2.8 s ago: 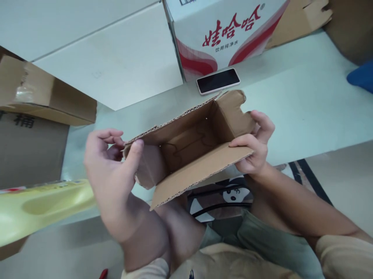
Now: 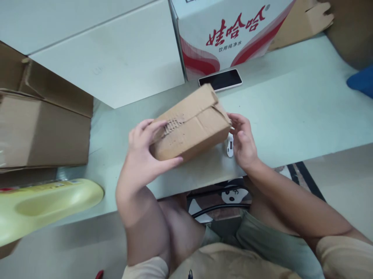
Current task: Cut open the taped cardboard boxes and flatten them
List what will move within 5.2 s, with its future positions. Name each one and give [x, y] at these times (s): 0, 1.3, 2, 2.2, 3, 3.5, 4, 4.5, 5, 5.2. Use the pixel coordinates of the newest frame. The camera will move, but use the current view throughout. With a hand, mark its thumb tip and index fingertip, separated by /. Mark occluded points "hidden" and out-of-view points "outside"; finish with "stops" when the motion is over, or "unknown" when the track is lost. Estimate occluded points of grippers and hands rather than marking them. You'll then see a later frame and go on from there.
small brown cardboard box: [191, 126] [189, 131] [190, 132] [190, 131] [186, 132] stops
white utility knife: [230, 144] [230, 144] [231, 133] [237, 126] [220, 149] [211, 151] [212, 150] [223, 153] [230, 149] [231, 148]
left hand: [181, 159]/[166, 125] [171, 132]/[174, 128] [183, 147]/[191, 132] [183, 145]/[191, 138] [187, 146]/[181, 119] [187, 145]/[183, 119] [187, 145]/[184, 121] [187, 144]/[185, 122] [185, 151]/[189, 125] [184, 153]/[194, 133]
right hand: [237, 133]/[228, 116] [224, 132]/[218, 128] [230, 125]/[224, 119] [240, 115]/[236, 109] [199, 130]/[205, 132] [193, 134]/[200, 132] [193, 134]/[197, 132] [196, 140]/[206, 143] [198, 135]/[205, 144] [198, 135]/[203, 143]

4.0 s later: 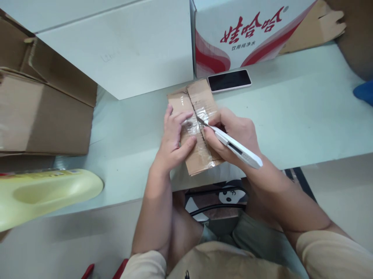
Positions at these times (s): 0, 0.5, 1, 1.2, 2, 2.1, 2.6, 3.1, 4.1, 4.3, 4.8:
white utility knife: [232, 144] [247, 147] [260, 142] [263, 141] [272, 148] [259, 142] [244, 146] [238, 140] [234, 144] [233, 142] [233, 141]
left hand: [197, 140]/[195, 115] [197, 139]/[196, 117] [197, 145]/[201, 120] [196, 148]/[205, 129] [193, 144]/[203, 132] stops
right hand: [204, 130]/[208, 128] [208, 136]/[217, 140] [213, 130]/[217, 140] [213, 130]/[216, 139] [240, 130]/[233, 137] [237, 130]/[231, 133] [214, 131]/[214, 134] [206, 127]/[206, 127] [208, 129]/[204, 127] [208, 130]/[205, 119] [207, 130]/[203, 122]

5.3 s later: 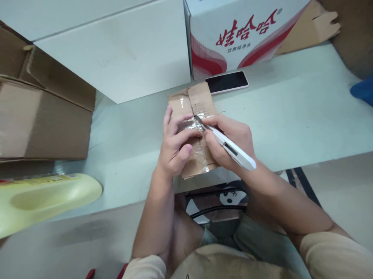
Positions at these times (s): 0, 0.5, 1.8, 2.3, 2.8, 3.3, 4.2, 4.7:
white utility knife: [227, 144] [224, 146] [250, 202] [272, 225] [259, 137] [249, 140] [240, 146] [240, 147]
left hand: [191, 146]/[203, 135] [191, 146]/[203, 136] [193, 139]/[194, 136] [193, 139]/[194, 135] [196, 138]/[196, 134] [202, 150]/[210, 137] [202, 143]/[210, 138] [206, 143]/[210, 141]
right hand: [205, 131]/[198, 127] [201, 132]/[196, 128] [215, 164]/[222, 179] [221, 179]/[235, 197] [243, 127]/[234, 127] [223, 128]/[226, 122] [211, 129]/[211, 129] [211, 131]/[211, 132]

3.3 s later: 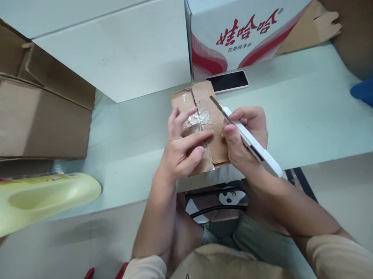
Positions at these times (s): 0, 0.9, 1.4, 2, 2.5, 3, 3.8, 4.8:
small brown cardboard box: [200, 128] [199, 127] [199, 126] [198, 127] [195, 128] [194, 128] [177, 122] [191, 89]
white utility knife: [249, 139] [241, 146] [241, 147] [241, 149] [241, 150] [245, 147] [231, 135] [222, 144]
left hand: [203, 150]/[210, 136] [203, 143]/[211, 137] [206, 143]/[211, 141] [205, 144]/[201, 139] [183, 138]/[168, 144] [179, 134]/[159, 126] [145, 129]/[142, 120] [155, 123]/[152, 120]
right hand: [224, 127]/[227, 122] [211, 129]/[211, 128] [212, 131]/[211, 132] [212, 135]/[212, 135] [213, 134]/[213, 136] [216, 135]/[214, 134] [234, 135]/[226, 129] [221, 144]/[230, 114]

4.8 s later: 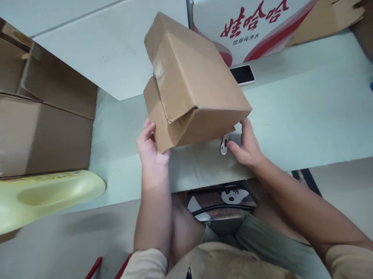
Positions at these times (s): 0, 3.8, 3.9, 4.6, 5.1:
small brown cardboard box: [192, 87] [193, 100] [192, 104] [218, 81] outside
left hand: [155, 122]/[152, 119] [143, 119]/[153, 108] [137, 116]/[147, 105] [126, 121]/[140, 121] [126, 115]/[142, 130]
right hand: [224, 143]/[233, 113] [275, 117]/[259, 119] [251, 127]/[243, 129] [266, 119]/[248, 131] outside

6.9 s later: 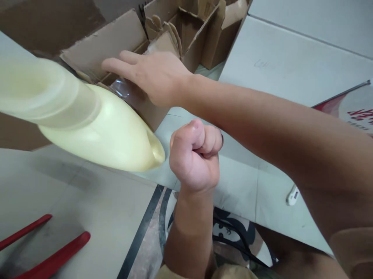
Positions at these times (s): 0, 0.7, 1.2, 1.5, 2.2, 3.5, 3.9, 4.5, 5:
small brown cardboard box: [125, 70] [172, 89] [194, 105] [205, 112] [288, 114] [303, 190] [303, 188] [302, 184] [309, 181]
small brown cardboard box: [181, 35] [181, 35] [181, 35] [190, 35] [211, 77] stops
right hand: [148, 82]/[112, 72] [222, 69]/[202, 65] unknown

